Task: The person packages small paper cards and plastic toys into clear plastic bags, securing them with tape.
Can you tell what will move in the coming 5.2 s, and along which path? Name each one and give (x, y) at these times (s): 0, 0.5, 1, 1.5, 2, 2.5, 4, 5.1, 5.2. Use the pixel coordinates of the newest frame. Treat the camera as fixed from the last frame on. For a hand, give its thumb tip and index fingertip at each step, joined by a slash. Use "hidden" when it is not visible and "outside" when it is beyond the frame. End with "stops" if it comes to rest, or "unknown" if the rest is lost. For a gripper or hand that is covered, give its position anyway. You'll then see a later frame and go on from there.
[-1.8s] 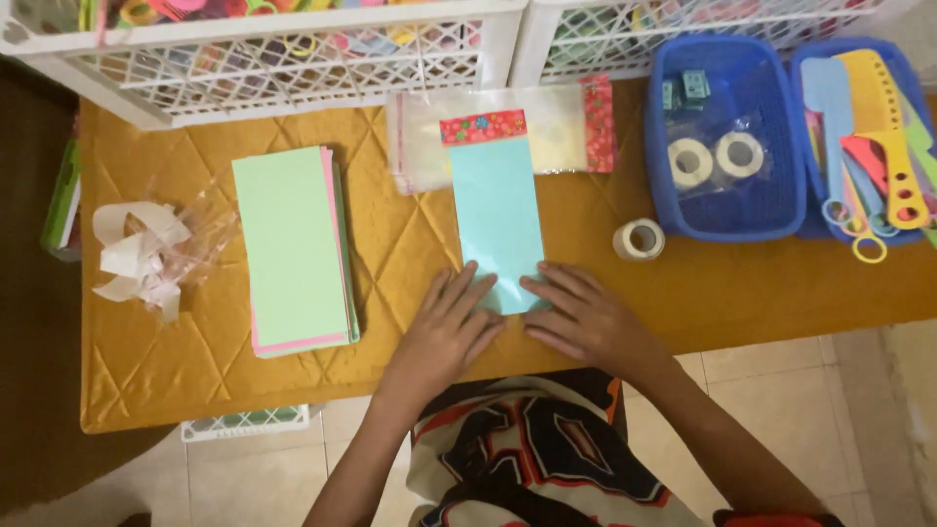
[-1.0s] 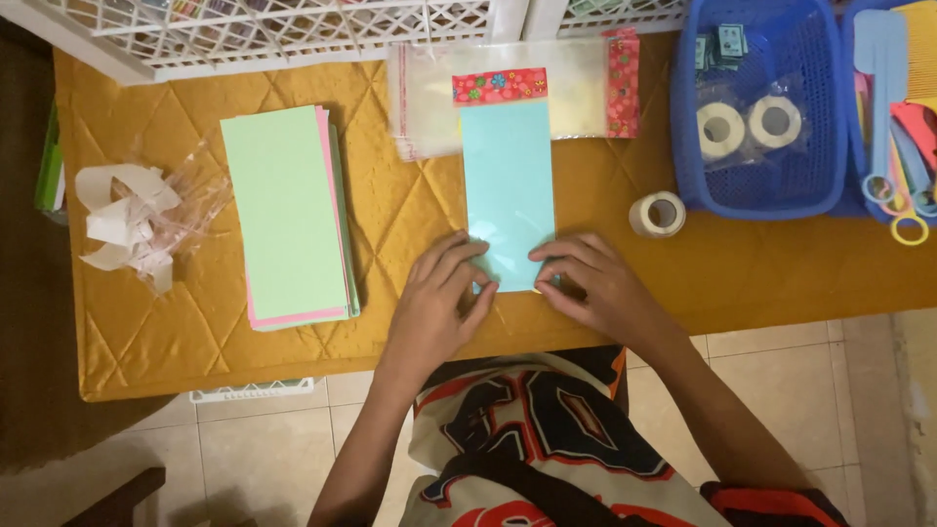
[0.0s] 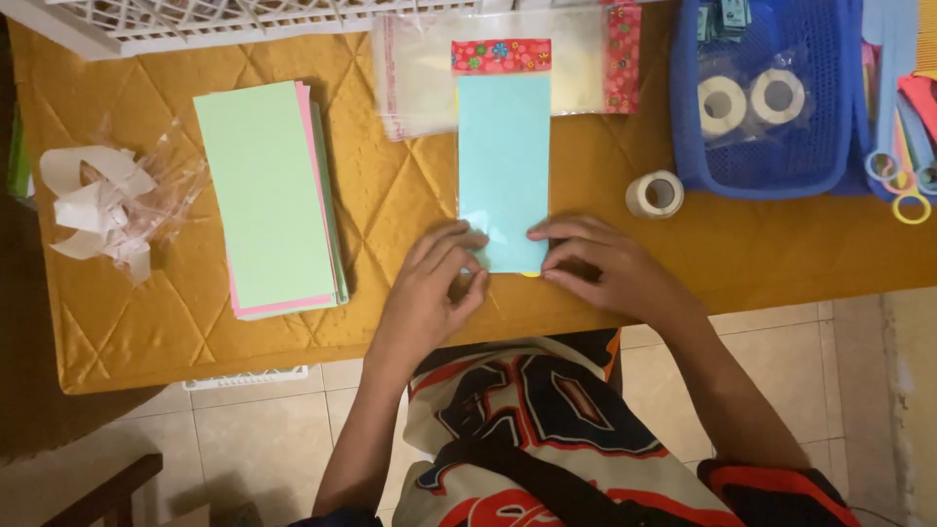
packet with blue card and yellow comb: (504, 158) (504, 158) (506, 159) (504, 158) (506, 153) (509, 152) (499, 115) (521, 162) (521, 162)
left hand: (488, 273)/(479, 274) (509, 279)/(503, 265) (507, 281)/(505, 275) (487, 288)/(481, 275) (478, 266)/(470, 271) (473, 259)/(451, 257) (528, 234)/(518, 176) (625, 211)/(672, 191) (644, 223)/(675, 193)
right hand: (545, 277)/(540, 266) (546, 274)/(546, 268) (556, 256)/(529, 249) (536, 278)/(543, 273) (534, 269)/(546, 268) (534, 266)/(551, 269) (558, 237)/(567, 174) (702, 238)/(729, 217) (704, 233)/(725, 210)

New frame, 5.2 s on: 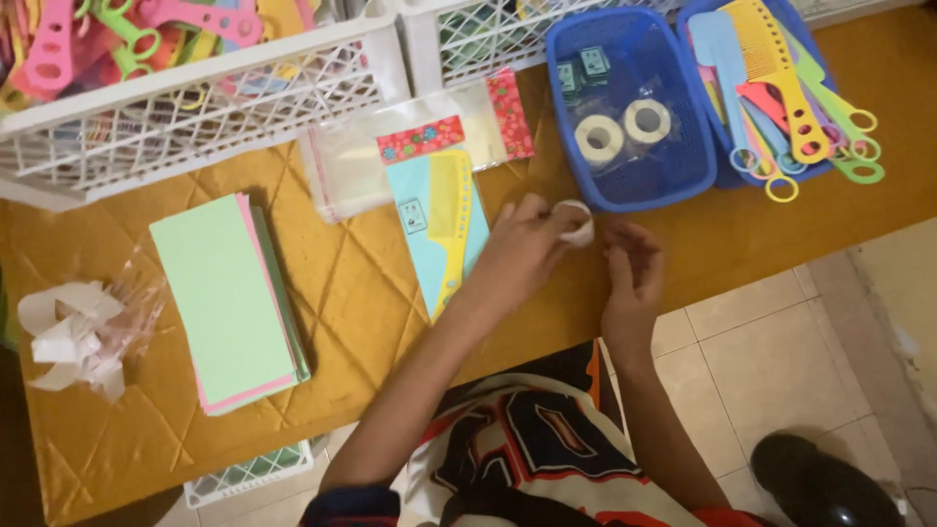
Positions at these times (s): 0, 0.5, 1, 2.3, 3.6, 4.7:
packet with blue card and yellow comb: (438, 222) (438, 222) (438, 222) (438, 222) (438, 226) (476, 222)
white sticker roll: (574, 224) (576, 234) (560, 228) (571, 246) stops
small round white sticker: hidden (581, 235) hidden (510, 281) hidden (506, 286)
left hand: (564, 251)/(581, 221) (564, 260)/(560, 225) (556, 250)/(556, 230) (497, 281)/(495, 291) (485, 269)/(467, 247) (478, 273)/(433, 211)
right hand: (615, 249)/(627, 227) (580, 262)/(609, 218) (562, 252)/(578, 219) (518, 290)/(515, 283) (489, 299)/(503, 299) (495, 243)/(522, 172)

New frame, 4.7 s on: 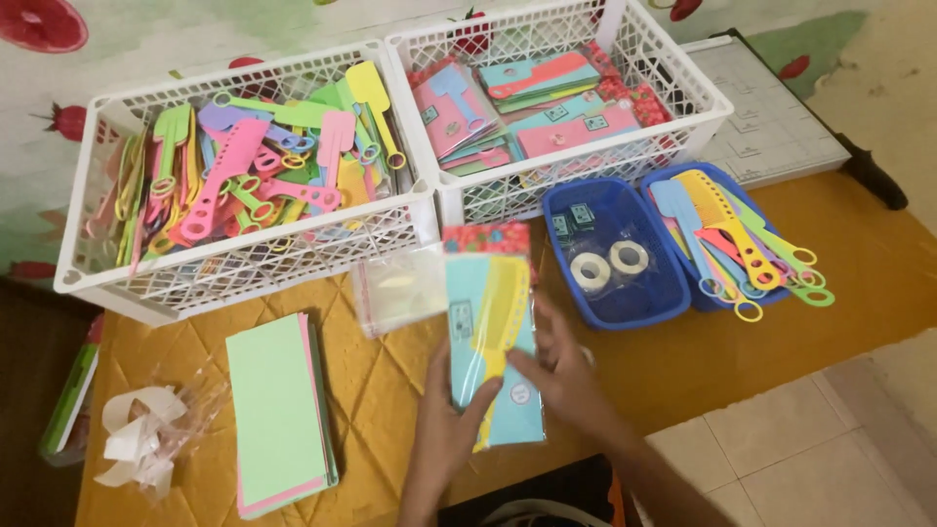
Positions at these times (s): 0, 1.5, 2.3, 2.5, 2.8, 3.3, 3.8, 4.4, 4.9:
packet with blue card and yellow comb: (493, 337) (537, 81) (547, 69) (547, 69) hidden hidden hidden hidden hidden
left hand: (496, 379)/(459, 328) (528, 125)/(519, 97) (549, 28)/(531, 13) (532, 74)/(512, 47) (493, 227)/(472, 186) (467, 296)/(461, 284) (459, 291)/(455, 287) (454, 284)/(445, 285) (388, 284)/(386, 283)
right hand: (509, 354)/(530, 297) (574, 89)/(570, 76) (573, 73)/(564, 54) (548, 176)/(535, 162) (531, 308)/(502, 265) (526, 271)/(521, 265) (519, 267)/(523, 262) (505, 252)/(511, 247) (520, 201)/(521, 200)

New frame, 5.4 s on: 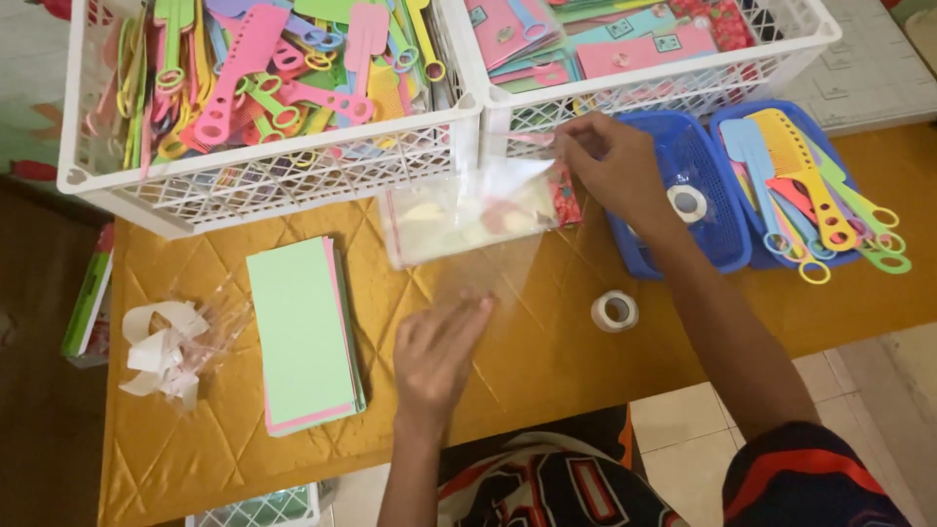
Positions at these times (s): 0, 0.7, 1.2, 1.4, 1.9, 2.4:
white sticker roll: (613, 310) (613, 310) (613, 310) (613, 310) (610, 311) (605, 281)
empty clear bag with red floral header: (498, 234) (485, 266) (480, 260) (484, 270) stops
left hand: (477, 321)/(488, 307) (540, 365)/(533, 344) (529, 349)/(526, 344) (532, 348)/(522, 346) (474, 357)/(507, 345) (304, 342)/(243, 336)
right hand: (562, 148)/(557, 133) (519, 309)/(512, 286) (540, 315)/(543, 279) (563, 310)/(558, 280) (591, 324)/(604, 306) (587, 298)/(611, 273)

